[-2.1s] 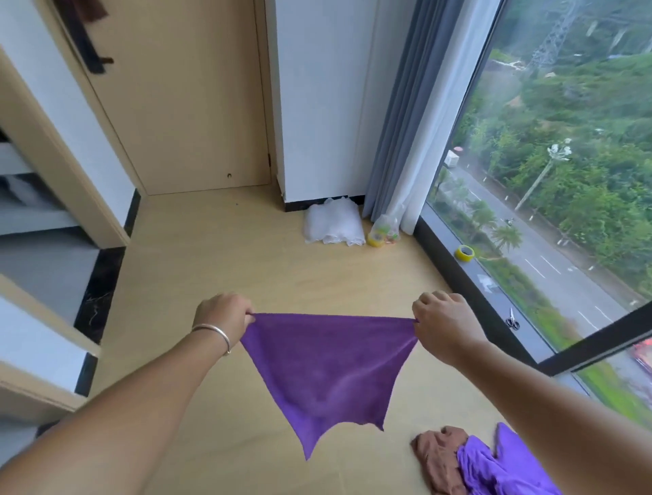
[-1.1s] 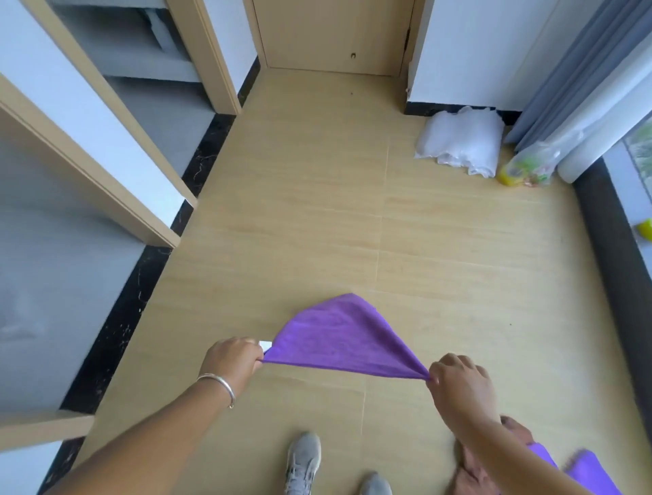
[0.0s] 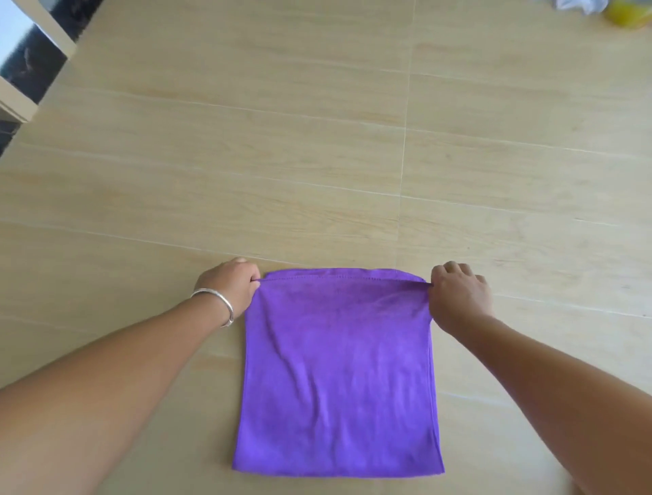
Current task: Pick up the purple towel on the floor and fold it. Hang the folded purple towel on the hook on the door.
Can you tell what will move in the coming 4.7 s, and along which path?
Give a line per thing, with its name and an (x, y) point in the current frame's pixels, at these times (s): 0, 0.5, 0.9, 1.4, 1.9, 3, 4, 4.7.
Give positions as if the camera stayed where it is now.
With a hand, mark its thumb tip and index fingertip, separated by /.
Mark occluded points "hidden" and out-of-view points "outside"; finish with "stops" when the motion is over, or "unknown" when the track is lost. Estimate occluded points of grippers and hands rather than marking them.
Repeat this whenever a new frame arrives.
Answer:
purple towel: (339, 373) (337, 368) (335, 321) (337, 316) (338, 315) hidden hidden hidden
left hand: (254, 277)/(254, 284) (312, 366)/(311, 319) (296, 322)/(300, 281) (267, 390)/(292, 362) (205, 356)/(244, 325) unknown
right hand: (441, 288)/(437, 282) (367, 363)/(369, 326) (351, 333)/(354, 287) (395, 417)/(386, 369) (432, 375)/(427, 333) unknown

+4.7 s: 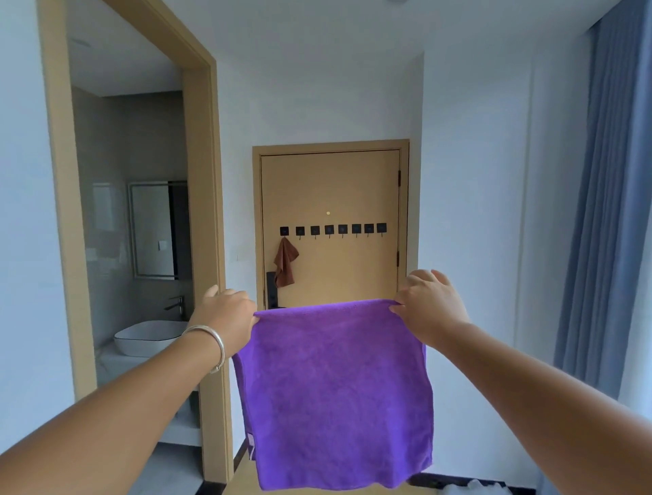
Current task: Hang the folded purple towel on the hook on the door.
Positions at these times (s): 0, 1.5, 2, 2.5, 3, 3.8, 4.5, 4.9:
purple towel: (336, 396) (313, 283) (311, 277) (295, 267) (295, 260) (297, 255) (300, 261) (296, 255)
left hand: (253, 312)/(247, 322) (283, 251)/(280, 255) (285, 253)/(284, 254) (273, 247)/(271, 248) (275, 242)/(281, 239) (289, 240)/(294, 235) (293, 256)/(295, 251) (293, 239)/(295, 239)
right hand: (387, 303)/(395, 306) (337, 251)/(339, 253) (331, 253)/(333, 255) (312, 245)/(315, 247) (312, 239)/(312, 241) (309, 241)/(307, 239) (307, 253)/(307, 251) (308, 246)/(307, 246)

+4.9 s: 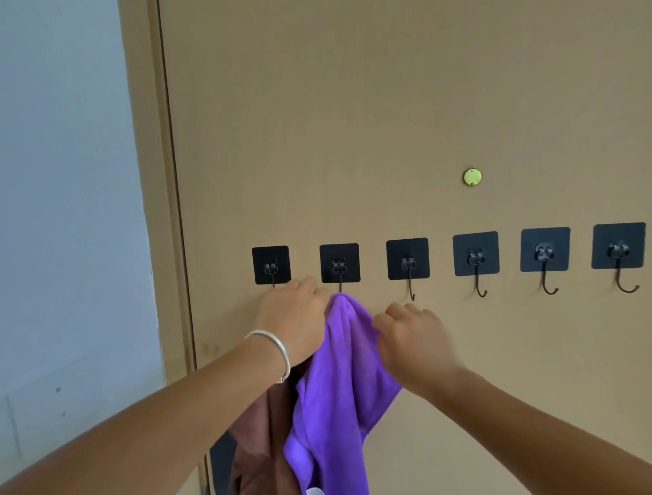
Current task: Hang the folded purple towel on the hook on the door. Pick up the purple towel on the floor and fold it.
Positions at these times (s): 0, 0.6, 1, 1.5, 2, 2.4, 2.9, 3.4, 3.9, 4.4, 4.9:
purple towel: (338, 398) (349, 333) (349, 333) hidden hidden hidden hidden hidden hidden hidden hidden
left hand: (314, 305)/(322, 300) (580, 341)/(579, 289) outside unknown
right hand: (388, 336)/(381, 332) (634, 350)/(640, 313) outside unknown

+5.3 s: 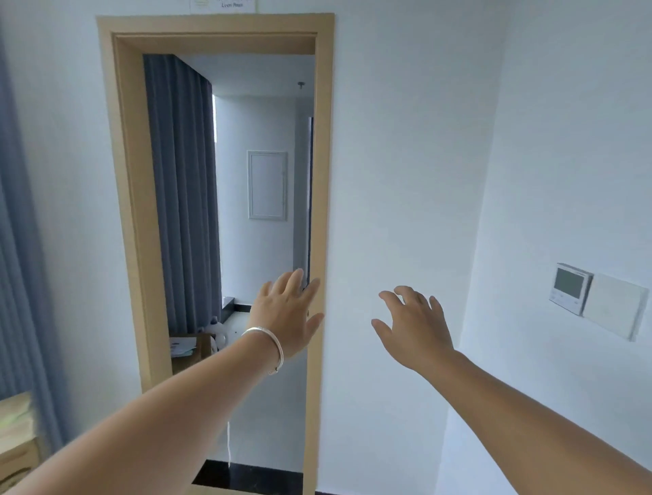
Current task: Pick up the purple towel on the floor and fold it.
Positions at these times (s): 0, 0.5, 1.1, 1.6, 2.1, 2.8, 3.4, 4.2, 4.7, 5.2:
left hand: (322, 310)/(317, 274) (256, 288)/(246, 264) (27, 309)/(4, 282) outside outside outside outside outside outside outside
right hand: (376, 316)/(382, 292) (295, 288)/(295, 274) (102, 305)/(99, 286) outside outside outside outside outside outside outside

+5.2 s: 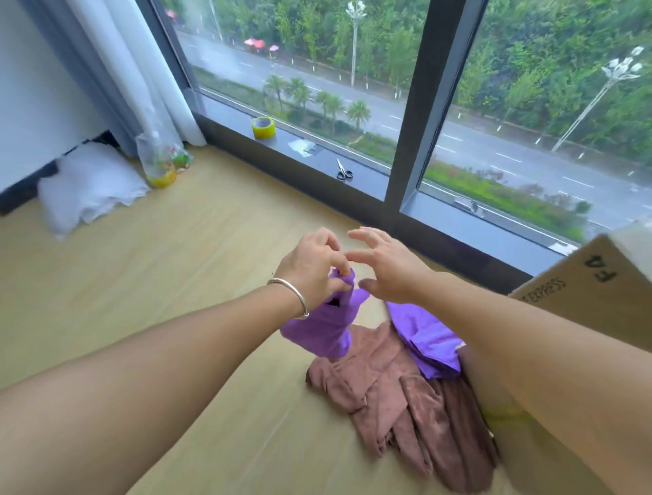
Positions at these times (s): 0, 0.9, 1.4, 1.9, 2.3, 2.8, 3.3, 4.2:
purple towel: (326, 322) (85, 357) outside outside outside outside outside outside
left hand: (351, 284)/(347, 277) (55, 312)/(44, 312) outside outside outside outside outside outside
right hand: (361, 282)/(335, 259) (98, 264)/(104, 255) outside outside outside (34, 373)/(25, 373) outside (290, 428)/(290, 420)

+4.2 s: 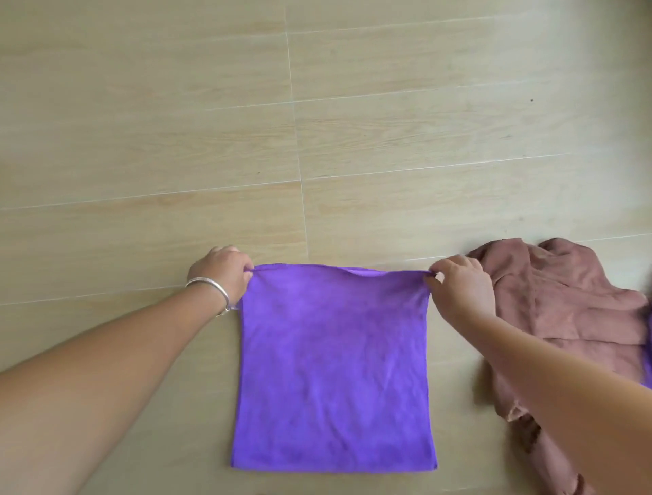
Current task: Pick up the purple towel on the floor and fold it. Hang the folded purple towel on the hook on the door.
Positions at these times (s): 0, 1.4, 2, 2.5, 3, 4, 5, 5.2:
purple towel: (334, 367) (322, 270) (318, 265) (267, 265) hidden hidden hidden hidden
left hand: (247, 269)/(251, 265) (299, 359)/(302, 314) (240, 357)/(247, 341) outside/(20, 218) unknown
right hand: (431, 276)/(433, 269) (365, 343)/(350, 310) (385, 321)/(385, 318) (599, 178)/(650, 188) unknown

